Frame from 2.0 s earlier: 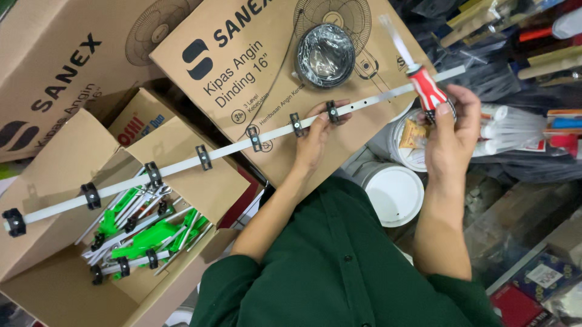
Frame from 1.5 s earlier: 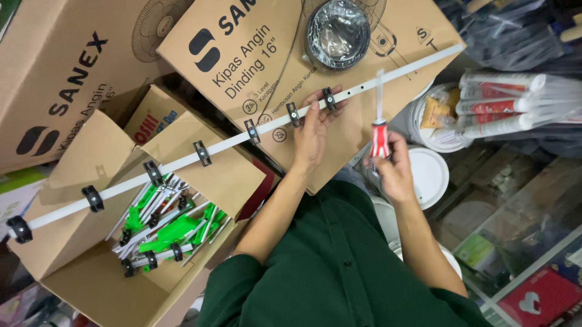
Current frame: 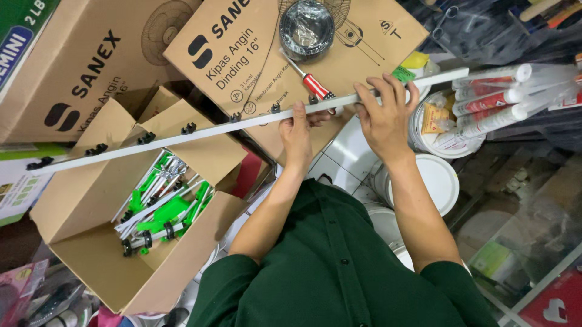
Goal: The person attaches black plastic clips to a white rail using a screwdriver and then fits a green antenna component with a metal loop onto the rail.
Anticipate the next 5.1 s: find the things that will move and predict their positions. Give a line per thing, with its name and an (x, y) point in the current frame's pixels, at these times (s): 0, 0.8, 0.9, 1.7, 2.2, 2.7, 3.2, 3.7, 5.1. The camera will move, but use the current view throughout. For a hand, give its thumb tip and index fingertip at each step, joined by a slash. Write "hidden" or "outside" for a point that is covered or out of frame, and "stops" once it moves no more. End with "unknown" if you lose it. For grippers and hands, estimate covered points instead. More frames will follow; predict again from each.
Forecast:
long white rail with black clips: (236, 125) (240, 124) (246, 124) (308, 119) (341, 115) (342, 114) (350, 118) (355, 121) (325, 112)
left hand: (297, 102)/(316, 108) (308, 113)/(326, 117) (314, 113)/(330, 118) (358, 148)/(363, 128) (325, 124)/(327, 106) (327, 123)/(328, 108) (337, 127)/(337, 112) (342, 130)/(343, 115) (303, 107)/(312, 109)
right hand: (358, 107)/(356, 87) (371, 114)/(370, 102) (375, 118)/(374, 105) (402, 146)/(412, 140) (420, 149)/(432, 146) (413, 149)/(421, 144) (415, 152)/(420, 147) (413, 154)/(417, 147) (422, 134)/(424, 124)

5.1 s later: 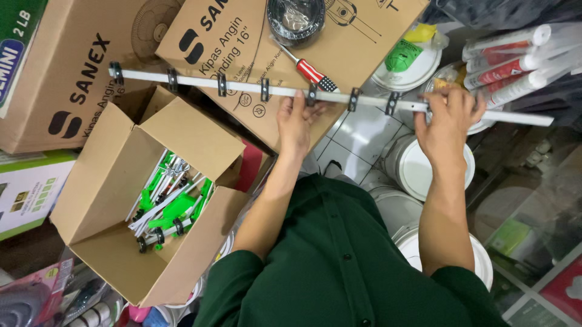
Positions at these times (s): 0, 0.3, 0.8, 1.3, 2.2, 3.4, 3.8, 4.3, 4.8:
long white rail with black clips: (312, 94) (303, 70) (298, 56) (296, 57) (30, 152) stops
red and white screwdriver: (307, 71) (307, 71) (313, 72) (302, 115) (305, 116) (72, 169) stops
left hand: (297, 92)/(307, 94) (290, 71)/(300, 72) (285, 60)/(292, 61) (284, 59)/(290, 65) (290, 72)/(303, 67) (340, 166)/(326, 128) (289, 186)/(277, 145) (198, 244)/(188, 206) (108, 269)/(94, 241)
right hand: (422, 113)/(423, 101) (394, 89)/(404, 59) (319, 98)/(324, 72) (307, 130)/(307, 109) (310, 132)/(308, 109) (362, 147)/(353, 113) (343, 149)/(342, 116) (241, 205)/(245, 176) (118, 240)/(130, 210)

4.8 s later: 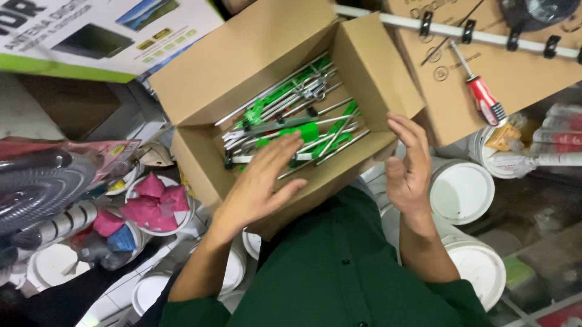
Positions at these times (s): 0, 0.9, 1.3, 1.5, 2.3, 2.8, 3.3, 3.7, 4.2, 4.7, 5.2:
green antenna component with metal loop: (300, 134) (300, 134) (288, 118) (290, 115) (301, 86) (257, 74) (197, 96) (195, 96) (198, 92) stops
short white rail with black clips: (273, 158) (273, 158) (273, 158) (273, 158) (273, 158) (273, 158) (273, 158) (273, 158) (212, 91) (158, 87) (158, 87)
green plastic strip with metal rod: hidden (306, 73) (306, 73) (309, 60) (278, 51) (278, 51) (278, 51) (265, 47) (150, 31) stops
green plastic strip with metal rod: hidden hidden hidden hidden (220, 114) (220, 114) (220, 114) (220, 114) (220, 114) (220, 114) (235, 113)
left hand: (303, 184)/(299, 141) (240, 122)/(231, 89) (248, 122)/(238, 88) (244, 120)/(233, 84) (202, 100)/(203, 71) (224, 90)/(227, 59) (162, 99)/(170, 77) (159, 96)/(168, 79) (159, 90)/(170, 73) (159, 91)/(168, 68) (157, 89)/(167, 68)
right hand: (387, 156)/(390, 121) (291, 117)/(274, 102) (291, 108)/(289, 102) (299, 115)/(290, 99) (305, 100)/(302, 69) (252, 95)/(255, 64) (292, 67)/(280, 48) (297, 89)/(302, 91) (260, 122)/(244, 109) (294, 112)/(281, 105) (300, 104)/(291, 101)

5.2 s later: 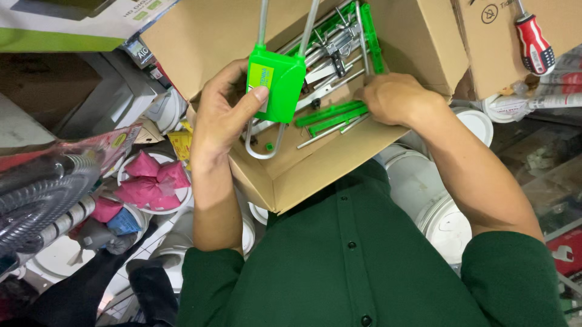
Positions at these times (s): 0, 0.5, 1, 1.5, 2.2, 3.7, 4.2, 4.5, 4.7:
short white rail with black clips: (306, 100) (306, 100) (306, 100) (306, 100) (297, 131) (307, 153) stops
green plastic strip with metal rod: (338, 119) (329, 109) (311, 139) stops
orange-handled scissors: hidden hidden hidden hidden (310, 90) (305, 102) (303, 110) (306, 82) (306, 82)
right hand: (373, 104)/(359, 99) (367, 102)/(349, 96) (363, 81)/(342, 73) (344, 96)/(328, 78) (349, 111)/(321, 87) (326, 134)/(310, 124) (327, 109)/(309, 80) (325, 118)/(312, 99) (325, 104)/(316, 76)

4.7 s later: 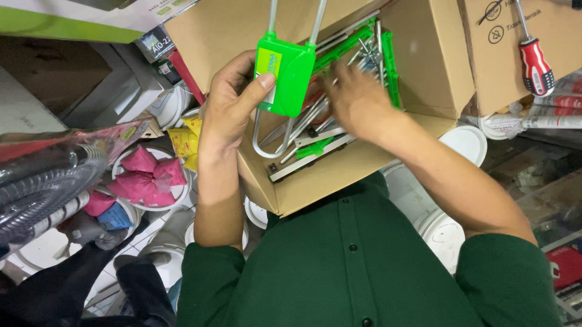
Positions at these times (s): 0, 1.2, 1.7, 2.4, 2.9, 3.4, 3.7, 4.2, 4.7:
green antenna component with metal loop: (284, 77) (281, 75) (268, 70) (273, 51) (295, 49) (297, 56) (297, 56) (303, 57) (313, 56)
silver metal mounting clamp: (367, 62) hidden hidden (358, 66) (360, 78) stops
left hand: (270, 77)/(278, 58) (266, 76)/(277, 54) (254, 71)/(263, 50) (265, 52)/(268, 34) (284, 55)/(286, 35) (286, 59)/(293, 34) (283, 60)/(290, 36) (290, 59)/(298, 35) (298, 59)/(308, 35)
right hand: (331, 106)/(324, 77) (320, 122)/(305, 76) (319, 118)/(307, 79) (382, 67)/(367, 57) (383, 75)/(360, 61) (378, 56)/(356, 31) (376, 70)/(365, 58) (366, 42)/(367, 32) (364, 33)/(371, 30)

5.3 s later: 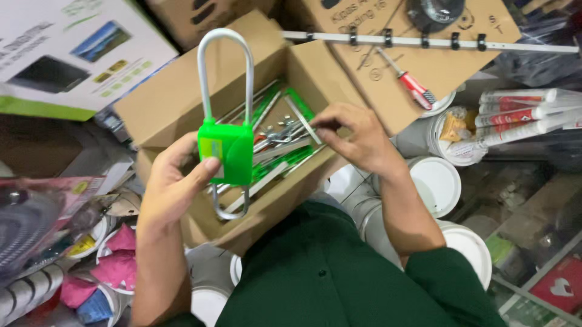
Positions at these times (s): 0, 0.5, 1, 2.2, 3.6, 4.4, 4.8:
long white rail with black clips: (425, 42) (425, 42) (425, 42) (425, 42) (410, 76) (415, 61) (448, 52)
green antenna component with metal loop: (226, 153) (408, 165) (477, 149) (506, 120) (516, 97) (525, 104) (536, 120)
small metal screw: (315, 126) (437, 180) (470, 175) hidden hidden hidden (525, 111)
left hand: (218, 161)/(224, 139) (403, 174)/(405, 154) (473, 156)/(470, 140) (503, 116)/(507, 95) (479, 90)/(479, 84) (502, 69)/(503, 63) (532, 81)/(526, 72)
right hand: (321, 134)/(319, 124) (438, 176)/(440, 174) (477, 175)/(479, 171) (514, 121)/(502, 113) (524, 99)/(522, 82) (537, 110)/(530, 94) (549, 124)/(539, 101)

